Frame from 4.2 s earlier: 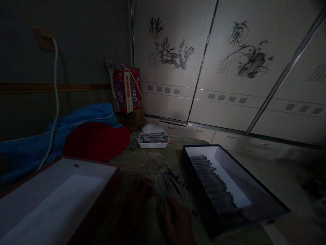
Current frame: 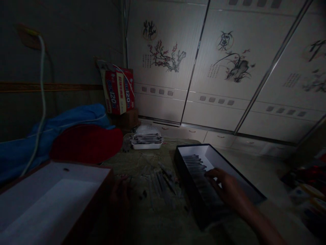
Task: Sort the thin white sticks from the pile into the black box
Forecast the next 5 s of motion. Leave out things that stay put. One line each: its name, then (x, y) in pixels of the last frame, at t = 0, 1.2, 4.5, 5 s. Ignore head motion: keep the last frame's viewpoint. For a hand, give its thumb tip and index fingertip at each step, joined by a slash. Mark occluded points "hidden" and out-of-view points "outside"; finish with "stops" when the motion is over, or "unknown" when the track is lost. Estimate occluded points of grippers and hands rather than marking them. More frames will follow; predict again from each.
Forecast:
thin translucent white pen: hidden (139, 185) (145, 187) (149, 189)
left hand: (124, 181)/(127, 178) (145, 184)/(144, 190) (146, 185)/(147, 188) (149, 184)/(150, 188)
right hand: (210, 179)/(203, 179) (162, 191)/(159, 190) (162, 198)/(160, 195) (162, 197)/(160, 196)

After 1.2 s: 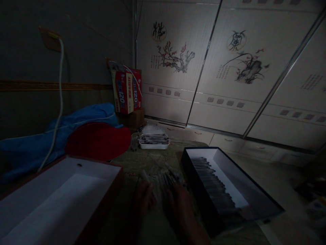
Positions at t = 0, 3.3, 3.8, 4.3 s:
thin translucent white pen: (148, 184) (155, 187) (158, 189) (160, 191)
left hand: (155, 184)/(153, 190) (156, 185)/(156, 188) (158, 184)/(159, 188) (161, 188)/(161, 190)
right hand: (171, 193)/(168, 191) (171, 200)/(169, 197) (171, 199)/(169, 197) (171, 197)/(168, 203)

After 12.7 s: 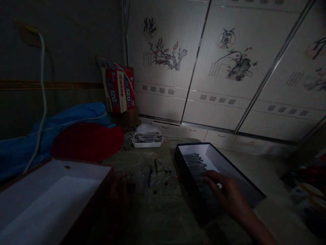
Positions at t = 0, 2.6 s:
right hand: (205, 180)/(199, 178) (169, 192)/(166, 191)

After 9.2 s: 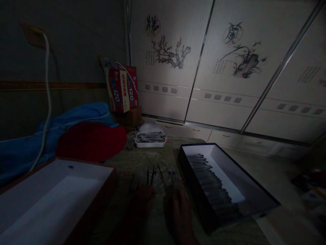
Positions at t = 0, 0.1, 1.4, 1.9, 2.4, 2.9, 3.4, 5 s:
thin translucent white pen: (148, 189) (144, 184) (156, 199) (154, 203) (194, 170) (215, 185) (211, 181) hidden
left hand: (150, 199)/(157, 194) (151, 190)/(152, 186) unknown
right hand: (174, 198)/(174, 189) (174, 201)/(172, 191) (158, 204)/(155, 210) (159, 202)/(156, 218) (196, 184)/(189, 181) (229, 183)/(224, 188) (218, 177)/(211, 175) (157, 192)/(156, 191)

